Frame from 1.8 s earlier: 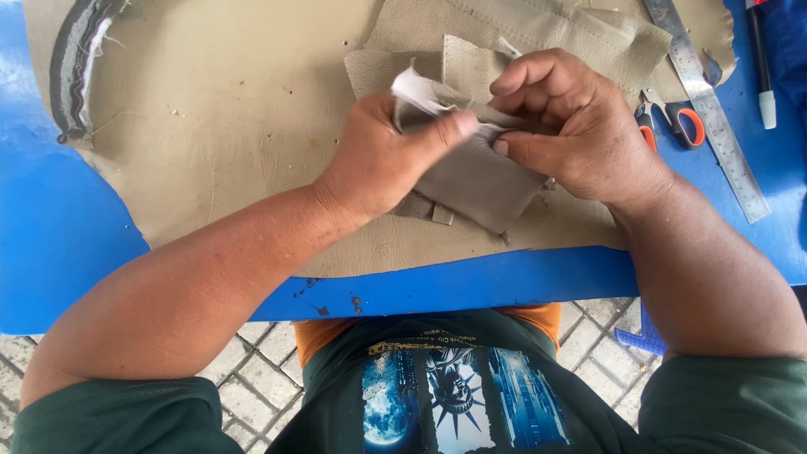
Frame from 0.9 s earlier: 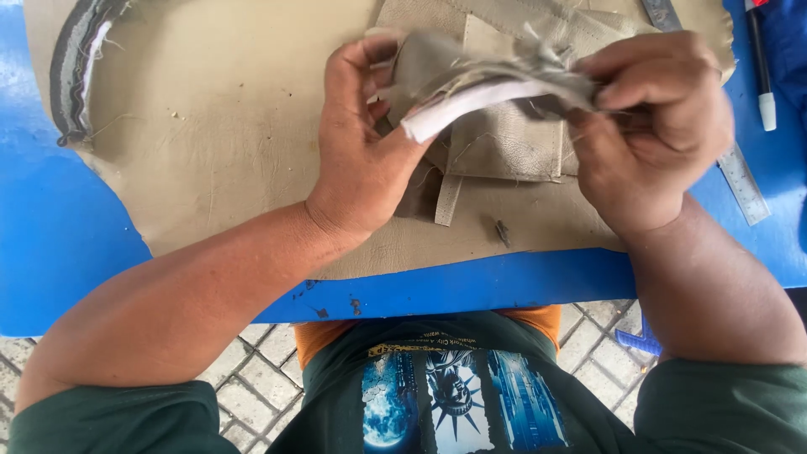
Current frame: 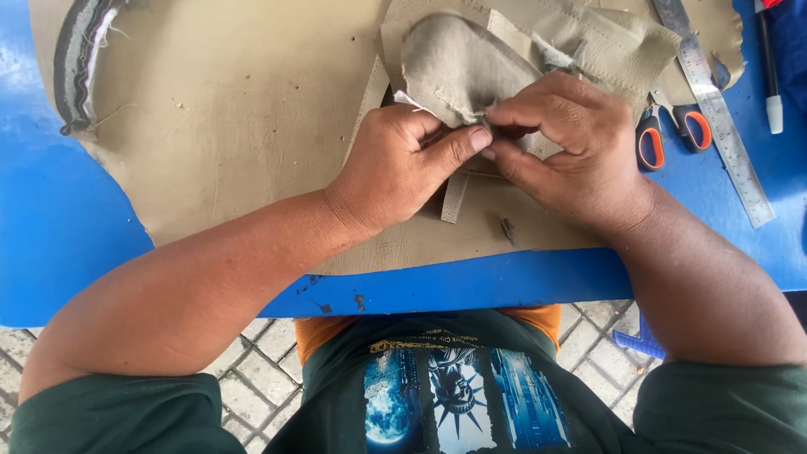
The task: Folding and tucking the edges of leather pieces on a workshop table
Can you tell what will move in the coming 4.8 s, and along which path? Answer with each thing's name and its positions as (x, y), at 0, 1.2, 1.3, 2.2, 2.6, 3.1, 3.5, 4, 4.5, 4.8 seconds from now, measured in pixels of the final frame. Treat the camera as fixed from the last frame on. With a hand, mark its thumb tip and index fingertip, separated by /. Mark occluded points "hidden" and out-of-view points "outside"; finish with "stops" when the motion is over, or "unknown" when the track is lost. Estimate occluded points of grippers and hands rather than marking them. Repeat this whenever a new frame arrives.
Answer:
taupe leather piece with white zipper strip: (467, 82) (447, 79) (452, 75) (468, 110) (467, 104) (490, 138) (479, 141) (490, 117) stops
left hand: (483, 137)/(435, 170) (445, 96)/(437, 131) (449, 96)/(437, 131) (486, 156)/(487, 164) (481, 153)/(457, 163) (488, 157)/(476, 173) (457, 126)/(458, 141) (484, 172)/(470, 145) (456, 145)/(465, 137) (451, 145)/(461, 132)
right hand: (480, 134)/(492, 111) (497, 126)/(490, 112) (475, 149)/(489, 118) (518, 132)/(511, 136) (484, 125)/(491, 135) (507, 128)/(510, 146) (503, 143)/(500, 129) (494, 128)/(503, 133) (509, 109)/(505, 111) (500, 125)/(508, 117)

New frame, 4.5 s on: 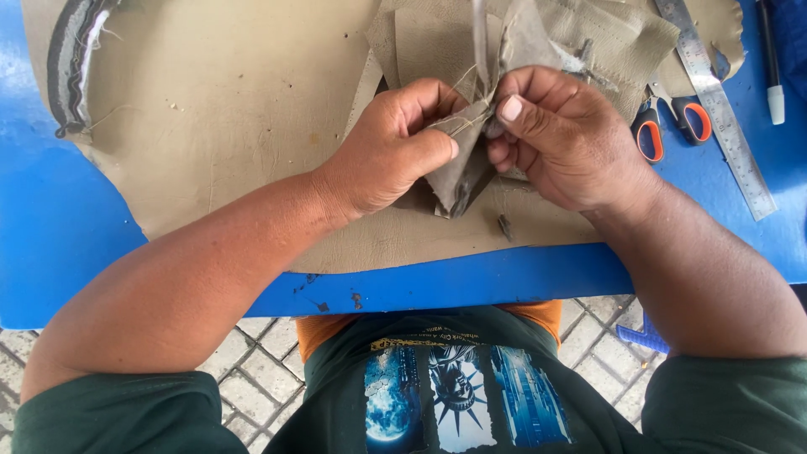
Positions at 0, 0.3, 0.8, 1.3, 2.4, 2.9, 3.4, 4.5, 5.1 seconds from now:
taupe leather piece with white zipper strip: (484, 120) (486, 119) (486, 133) (491, 105) (458, 93) (454, 88) (486, 112) (487, 122) (531, 121)
left hand: (451, 142)/(460, 134) (446, 142)/(456, 129) (475, 139)/(426, 166) (457, 128)/(457, 128) (468, 124)/(462, 152) (477, 130)/(429, 162) (395, 38)/(404, 10) (444, 109)/(448, 38) (485, 145)/(436, 2)
right hand: (503, 105)/(500, 107) (495, 122)/(503, 114) (483, 122)/(489, 127) (535, 71)/(538, 57) (521, 91)/(525, 98) (508, 109)/(507, 117) (527, 162)/(521, 161) (485, 129)/(504, 107) (604, 73)/(598, 37)

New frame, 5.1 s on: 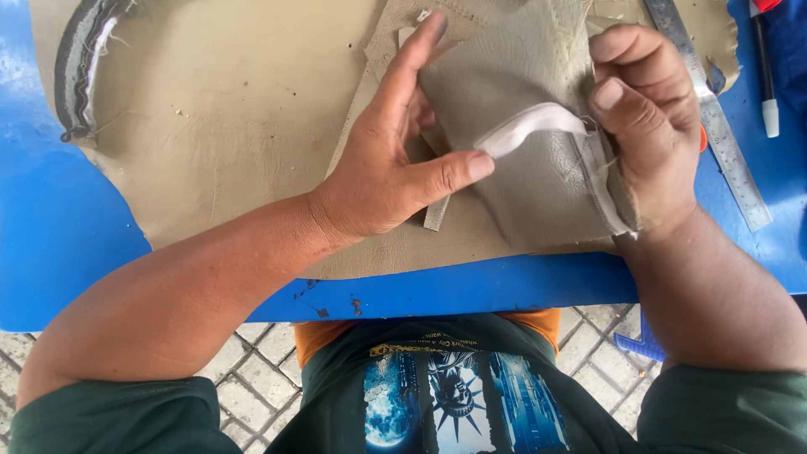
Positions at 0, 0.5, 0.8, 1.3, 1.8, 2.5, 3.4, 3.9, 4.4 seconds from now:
taupe leather piece with white zipper strip: (530, 132) (480, 151) (482, 174) (488, 185) (493, 181) (487, 168) (494, 179) (488, 184) (501, 198)
left hand: (485, 156)/(439, 17) (460, 127)/(420, 135) (454, 128)/(454, 134) (472, 137)/(429, 158) (462, 122)/(466, 151) (461, 122)/(436, 159) (468, 135)/(480, 138) (474, 153)/(447, 170) (480, 162)/(430, 182)
right hand: (601, 88)/(596, 53) (507, 129)/(501, 98) (515, 118)/(510, 91) (483, 115)/(479, 116) (487, 118)/(475, 118) (491, 111)/(487, 113) (525, 103)/(538, 101) (500, 131)/(506, 117) (497, 138)/(497, 146)

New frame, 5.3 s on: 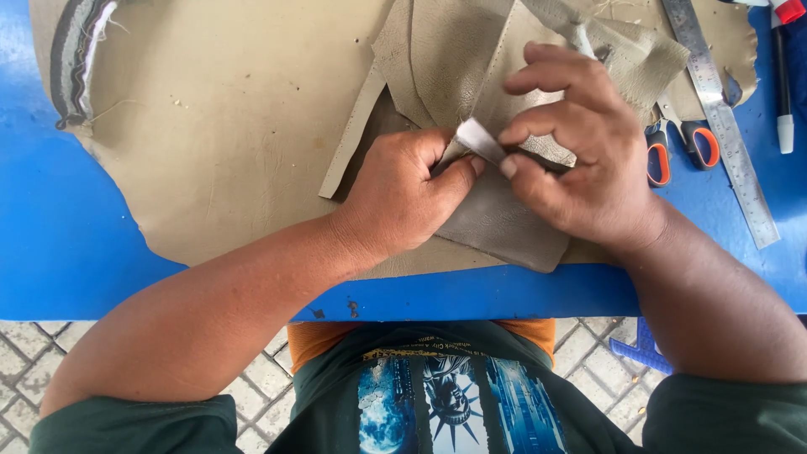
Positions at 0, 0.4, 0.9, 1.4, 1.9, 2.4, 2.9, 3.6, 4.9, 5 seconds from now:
taupe leather piece with white zipper strip: (498, 208) (501, 202) (498, 207) (505, 226) (494, 182) (459, 188) (482, 106) (472, 176) (514, 163) (520, 149)
left hand: (477, 162)/(450, 181) (476, 160)/(469, 164) (480, 162)/(440, 181) (479, 175)/(448, 185) (457, 146)/(464, 155) (461, 104)/(443, 111) (435, 82)/(452, 92) (492, 202)/(444, 196) (488, 173)/(491, 165) (477, 159)/(489, 159)
right hand: (506, 151)/(509, 141) (529, 126)/(503, 131) (519, 155)/(496, 146) (511, 159)/(505, 168) (549, 107)/(553, 95) (527, 171)/(496, 181) (534, 138)/(538, 113) (515, 169)/(509, 176) (540, 149)/(531, 133) (547, 137)/(534, 122)

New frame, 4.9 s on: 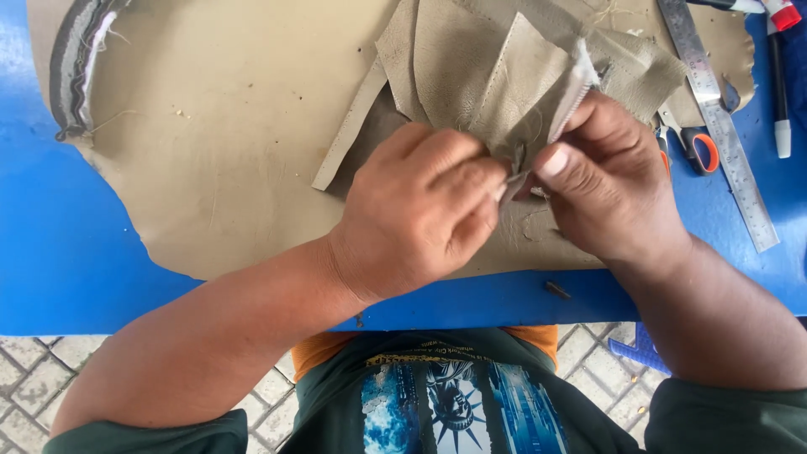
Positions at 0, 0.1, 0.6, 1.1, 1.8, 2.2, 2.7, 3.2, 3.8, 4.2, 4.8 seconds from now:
taupe leather piece with white zipper strip: (520, 170) (526, 156) (512, 168) (511, 168) (555, 106) (517, 117) (514, 182) (505, 130) (517, 121) (520, 113) (509, 125)
left hand: (494, 180)/(496, 173) (484, 167)/(494, 166) (502, 185)/(490, 199) (496, 210)/(462, 252) (466, 164)/(479, 164) (491, 160)/(485, 195) (481, 217)/(485, 244) (460, 146)/(438, 167) (491, 175)/(464, 185) (478, 176)/(460, 186) (492, 178)/(481, 197)
right hand: (545, 156)/(536, 140) (552, 144)/(539, 128) (519, 205)/(534, 185) (494, 274)/(536, 289) (527, 161)/(532, 181) (512, 186)/(495, 197) (541, 249)/(527, 248) (532, 173)/(531, 130) (499, 163)/(507, 169) (540, 153)/(535, 154) (527, 170)/(526, 170)

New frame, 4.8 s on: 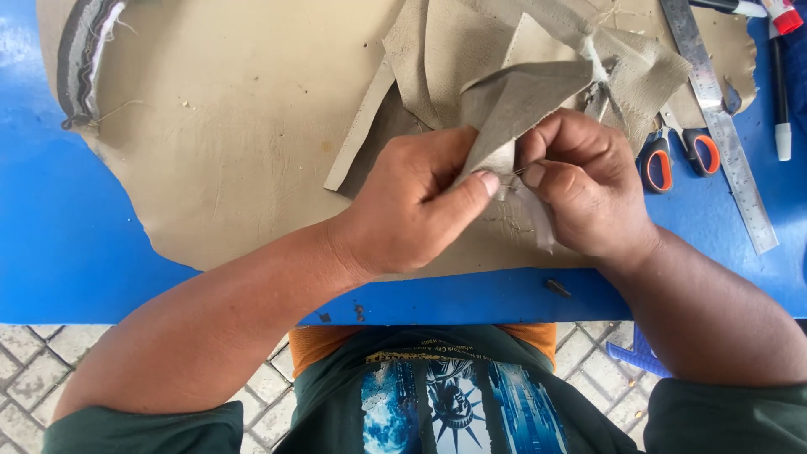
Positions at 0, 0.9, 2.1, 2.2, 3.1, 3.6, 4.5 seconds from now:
taupe leather piece with white zipper strip: (512, 126) (519, 116) (527, 135) (528, 130) (508, 155) (509, 123) (515, 132)
left hand: (494, 178)/(483, 195) (507, 168)/(479, 121) (502, 190)/(480, 162) (468, 155)/(477, 151) (482, 149)/(454, 147) (476, 118)/(477, 103) (496, 162)/(485, 153)
right hand: (529, 170)/(528, 171) (548, 133)/(532, 126) (487, 198)/(516, 150) (486, 171)/(521, 136) (534, 163)/(542, 166) (548, 107)/(550, 88) (571, 140)/(569, 130)

